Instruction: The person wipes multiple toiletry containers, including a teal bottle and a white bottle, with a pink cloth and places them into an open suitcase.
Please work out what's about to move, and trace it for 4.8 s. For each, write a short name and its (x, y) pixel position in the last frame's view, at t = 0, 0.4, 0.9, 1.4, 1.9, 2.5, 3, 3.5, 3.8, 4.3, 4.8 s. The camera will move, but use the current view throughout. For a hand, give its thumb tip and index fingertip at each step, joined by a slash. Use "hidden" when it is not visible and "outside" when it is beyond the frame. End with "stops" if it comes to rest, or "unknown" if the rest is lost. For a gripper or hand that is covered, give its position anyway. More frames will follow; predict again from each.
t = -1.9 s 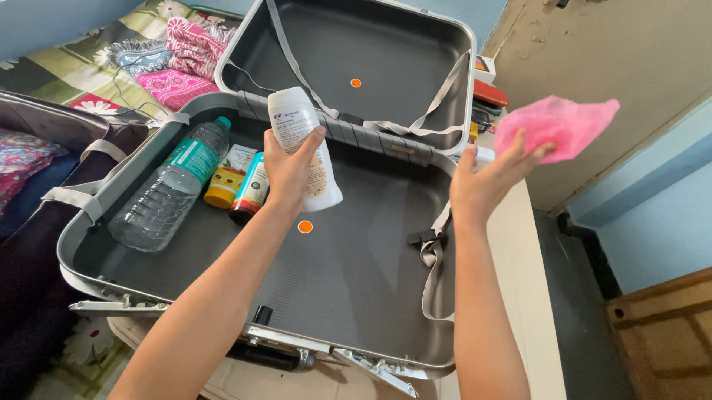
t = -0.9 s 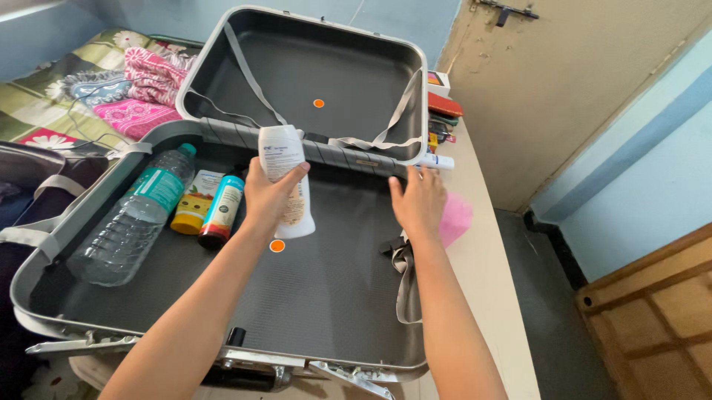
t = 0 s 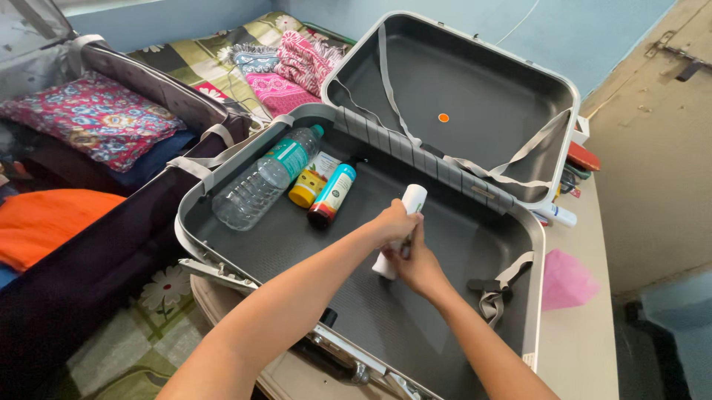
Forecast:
white Sri Sri lotion bottle: (400, 230) (379, 215) (370, 199) stops
left hand: (420, 215)/(400, 210) (390, 197)/(377, 192) (376, 206)/(372, 193) (344, 205)/(335, 168) (349, 196)/(346, 167) (384, 203)/(392, 168) (425, 226)/(436, 187) (426, 235)/(434, 200) (428, 241)/(440, 205) (427, 239)/(443, 202) (422, 249)/(429, 234)
right hand: (386, 244)/(419, 215) (361, 260)/(383, 211) (357, 249)/(356, 227) (356, 231)/(356, 200) (362, 233)/(359, 200) (386, 216)/(398, 186) (500, 207)/(524, 190) (504, 233)/(523, 225) (508, 219)/(529, 212) (543, 190)/(551, 190) (536, 220)/(548, 210)

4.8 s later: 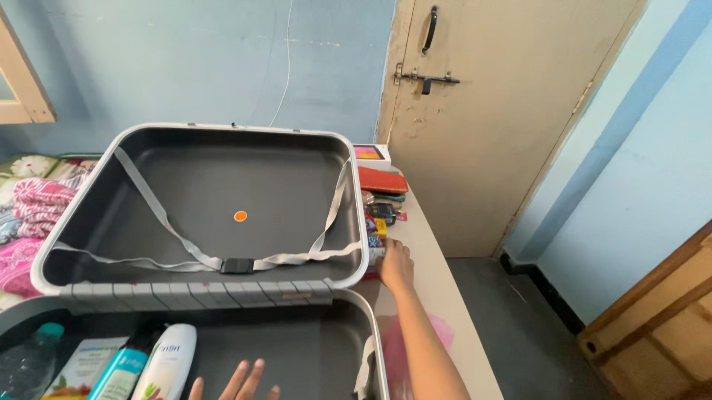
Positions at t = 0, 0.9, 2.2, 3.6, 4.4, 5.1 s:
pink cloth: (417, 344) (417, 344) (417, 344) (417, 344) (417, 344) (375, 348)
white Dove bottle: (378, 254) (390, 227) outside outside outside outside
gold bottle cap: hidden (377, 204) (170, 325) (172, 334) (167, 317) (163, 319)
left hand: (273, 373)/(274, 350) (278, 355)/(279, 331) (157, 337)/(192, 325) (166, 356)/(198, 341) (157, 358)/(184, 343) (155, 359)/(181, 345)
right hand: (381, 257)/(386, 241) (383, 240)/(398, 227) outside/(183, 339) outside/(191, 339) (391, 313)/(393, 294) (379, 344)/(391, 340)

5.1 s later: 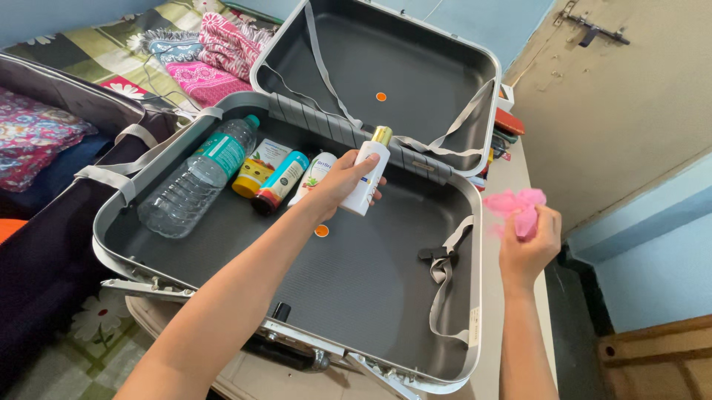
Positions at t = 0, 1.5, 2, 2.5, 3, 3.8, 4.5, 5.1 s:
pink cloth: (516, 210) (405, 166) (439, 173) (423, 177) (405, 178) (406, 180) (370, 210) (372, 246)
white Dove bottle: (365, 178) (367, 211) (387, 214) (363, 176) (373, 190) (372, 210) (351, 162) (349, 166)
gold bottle cap: (382, 136) hidden (421, 187) (378, 132) (380, 141) (367, 128) (354, 116) (354, 115)
left hand: (377, 155)/(377, 161) (380, 155)/(394, 190) (402, 177)/(412, 194) (365, 141)/(380, 168) (388, 162)/(388, 162) (387, 162)/(397, 178) (355, 125)/(358, 141) (356, 126)/(359, 142)
right hand: (518, 210)/(529, 211) (386, 177)/(392, 154) (446, 150)/(428, 167) (419, 165)/(414, 164) (396, 176)/(406, 164) (391, 173)/(402, 141) (350, 204)/(364, 190) (394, 180)/(398, 164)

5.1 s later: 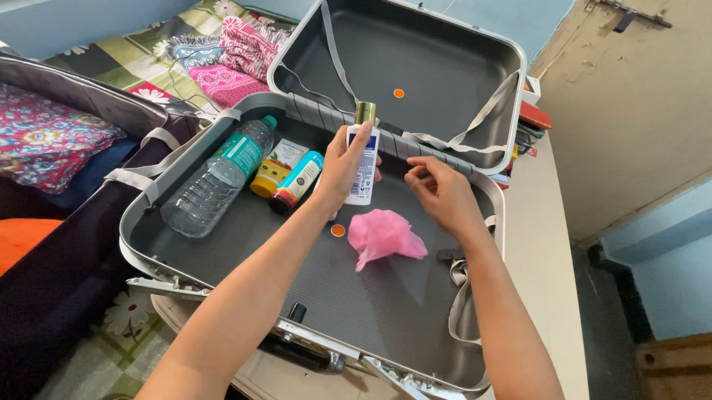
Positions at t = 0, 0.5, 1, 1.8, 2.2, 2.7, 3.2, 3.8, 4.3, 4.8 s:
white Dove bottle: (360, 166) (370, 179) (380, 199) (411, 188) (404, 177) (404, 182) (403, 181) (403, 181) (398, 179) (396, 172)
gold bottle cap: (365, 113) (384, 129) (410, 162) (447, 171) (436, 151) (430, 150) (427, 148) (427, 148) (423, 156) (410, 175)
left hand: (367, 125)/(371, 141) (381, 139)/(382, 156) (396, 157)/(400, 179) (419, 201)/(405, 192) (405, 205)/(400, 157) (399, 208)/(403, 156) (401, 206)/(401, 156) (402, 207)/(400, 156) (394, 201)/(394, 167) (392, 185)/(403, 156)
right hand: (408, 179)/(412, 163) (406, 208)/(407, 192) (425, 162)/(413, 160) (454, 158)/(447, 159) (437, 164)/(440, 154) (415, 176)/(440, 145) (414, 174)/(437, 143) (414, 174)/(436, 144) (402, 186)/(419, 148) (394, 185)/(408, 158)

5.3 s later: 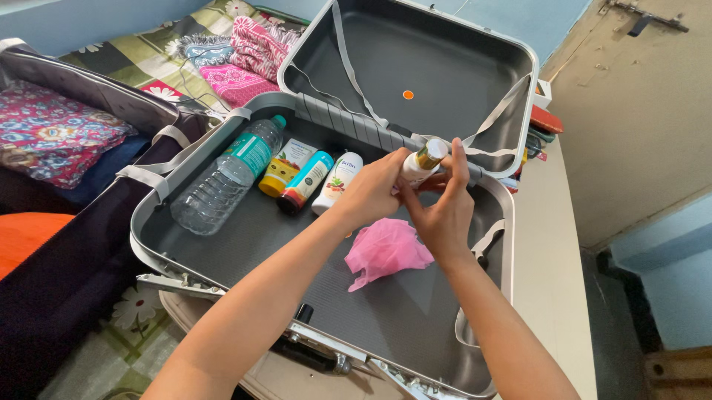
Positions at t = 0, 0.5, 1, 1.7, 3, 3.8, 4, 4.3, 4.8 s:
white Dove bottle: (413, 171) (417, 175) (416, 175) (427, 179) (422, 184) (422, 185) (423, 188) (412, 188) (406, 193)
gold bottle cap: (432, 153) (434, 161) (432, 161) (446, 158) (427, 145) (417, 148) (409, 146) (398, 149) (400, 160)
left hand: (401, 195)/(408, 166) (403, 202)/(406, 169) (404, 200)/(405, 169) (419, 204)/(421, 166) (417, 205)/(411, 164) (408, 193)/(404, 153) (405, 174)/(389, 124) (408, 167)/(393, 137) (410, 165)/(393, 150)
right hand: (400, 181)/(460, 142) (399, 183)/(443, 158) (399, 186)/(431, 166) (420, 177)/(461, 153) (410, 184)/(417, 168) (410, 184)/(419, 176) (411, 180)/(415, 175) (399, 184)/(403, 178) (388, 194)/(408, 187)

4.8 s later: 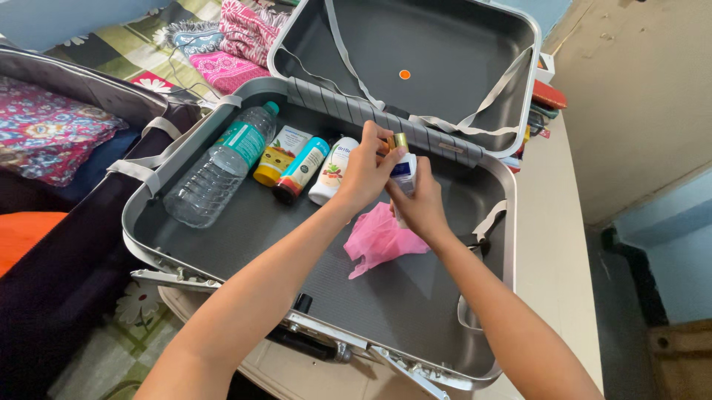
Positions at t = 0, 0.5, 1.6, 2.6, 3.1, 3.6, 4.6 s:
white Dove bottle: (403, 178) (401, 171) (381, 201) (407, 171) (409, 171) (408, 169) (442, 148)
gold bottle cap: (395, 143) (391, 141) (356, 169) (380, 151) (380, 152) (376, 148) (388, 130)
left hand: (405, 148)/(388, 133) (401, 149)/(389, 134) (356, 93)/(358, 132) (387, 160)/(387, 141) (398, 161)/(388, 136) (398, 145)/(368, 154) (396, 133)/(381, 128)
right hand: (384, 179)/(404, 171) (381, 174)/(404, 155) (365, 219)/(365, 205) (398, 186)/(413, 160) (399, 187)/(413, 160) (396, 185)/(410, 159) (421, 148)/(451, 133)

